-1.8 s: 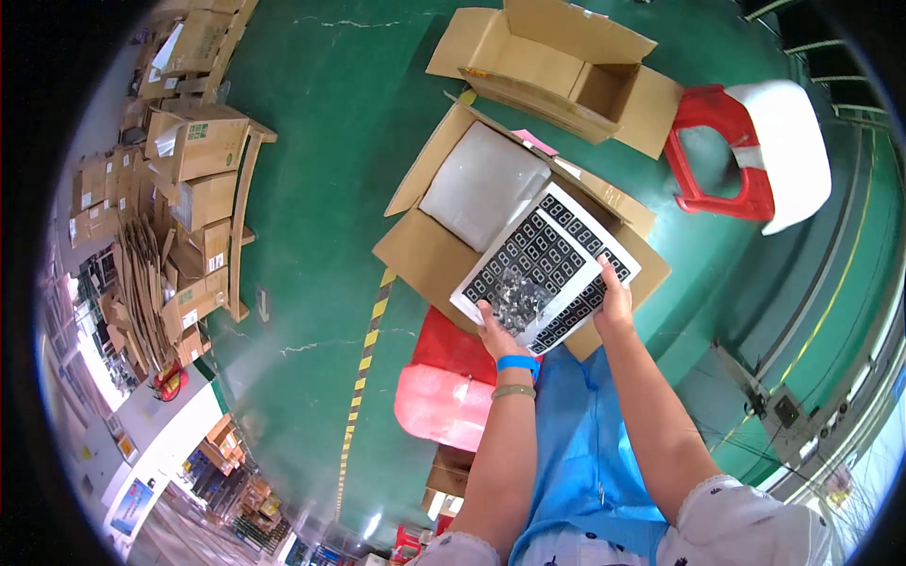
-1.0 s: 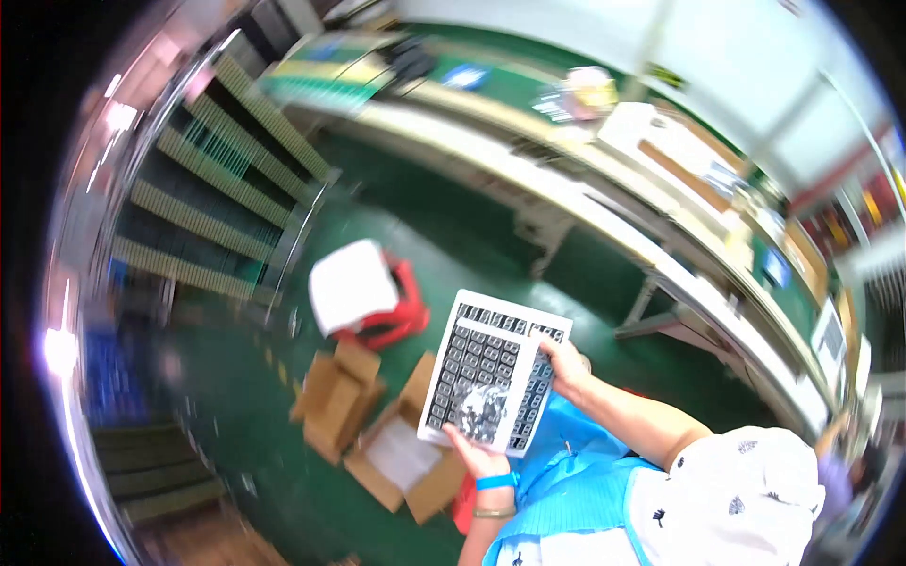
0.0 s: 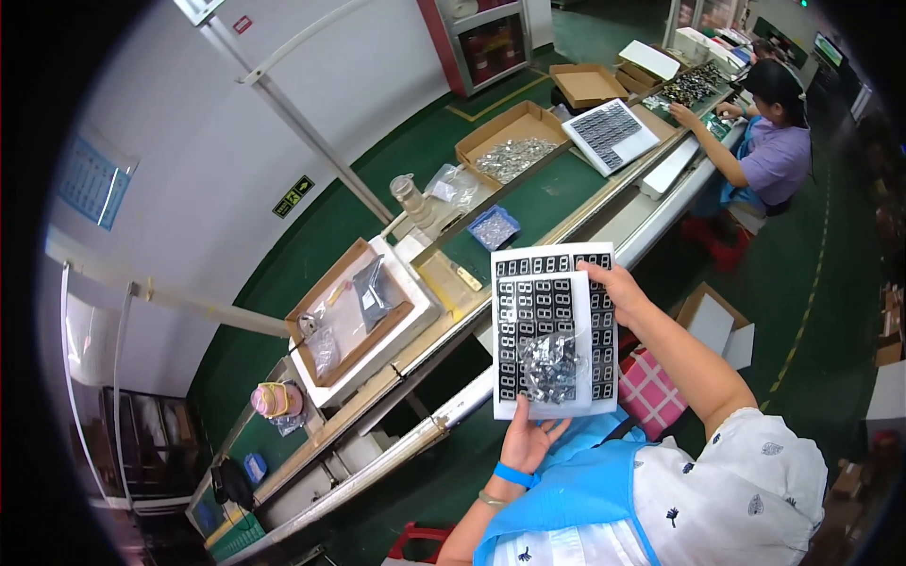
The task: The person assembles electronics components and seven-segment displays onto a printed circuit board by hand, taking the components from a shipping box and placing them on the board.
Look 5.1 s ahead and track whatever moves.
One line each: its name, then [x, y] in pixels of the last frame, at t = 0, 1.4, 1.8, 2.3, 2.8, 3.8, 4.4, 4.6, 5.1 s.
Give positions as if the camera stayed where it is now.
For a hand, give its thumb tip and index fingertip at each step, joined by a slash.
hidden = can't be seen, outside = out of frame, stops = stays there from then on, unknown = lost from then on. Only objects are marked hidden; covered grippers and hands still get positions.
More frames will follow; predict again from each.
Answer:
large full foam tray of seven-segment displays: [553, 331] [545, 166] [543, 167] [544, 159] [553, 158] [549, 141] stops
small foam tray of seven-segment displays: [544, 341] [547, 188] [542, 196] [534, 199] [529, 202] [542, 187] [554, 179] [578, 167] [596, 159]
clear plastic bag of small components: [548, 366] [564, 196] [562, 188] [590, 185] [638, 148] [656, 126] stops
left hand: [519, 396]/[543, 386] [563, 217]/[568, 218] [561, 216]/[571, 228] [556, 219]/[570, 232] [548, 225]/[566, 237] [546, 211]/[523, 214] [551, 203]/[535, 205] [576, 196]/[558, 190] [547, 206]/[535, 204]
right hand: [580, 264]/[572, 268] [545, 138]/[545, 134] [572, 198]/[563, 176] [592, 178]/[592, 178] [641, 137]/[640, 138] [573, 183]/[568, 175] [571, 175]/[566, 166] [596, 165]/[590, 153] [610, 154]/[614, 140]

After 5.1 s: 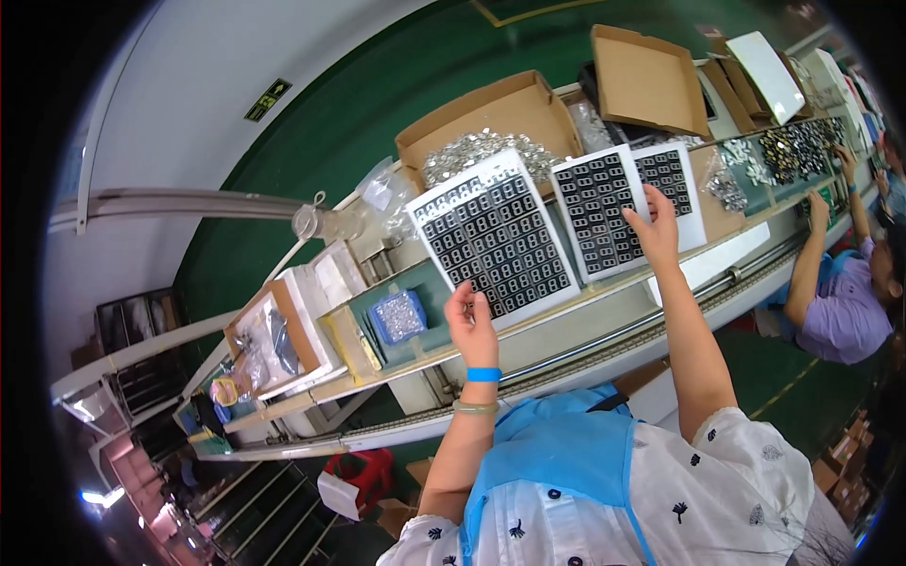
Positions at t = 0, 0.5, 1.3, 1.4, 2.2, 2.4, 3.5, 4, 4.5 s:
large full foam tray of seven-segment displays: [493, 241] [486, 247] [463, 273] [470, 274] [478, 265] [479, 262] [480, 264] [480, 264] hidden
small foam tray of seven-segment displays: [602, 212] [604, 207] [604, 207] [604, 207] [604, 207] [604, 207] [618, 228] [477, 277] [444, 279]
partly filled foam tray of seven-segment displays: [662, 195] [662, 195] [662, 195] [662, 195] [662, 195] [662, 195] [679, 209] [551, 256] [505, 263]
left hand: [480, 296]/[468, 283] [447, 264]/[443, 260] [504, 314]/[509, 301] [509, 312]/[517, 298] [492, 298]/[534, 310] [503, 303]/[534, 312] [604, 244]/[592, 241] [469, 295]/[453, 279] [446, 288]/[412, 277]
right hand: [626, 214]/[645, 188] [532, 217]/[544, 204] [462, 232]/[455, 206] [462, 235]/[453, 213] [456, 243]/[446, 215] [514, 215]/[510, 190] [687, 195]/[692, 192] [597, 227]/[604, 209] [551, 237]/[568, 207]

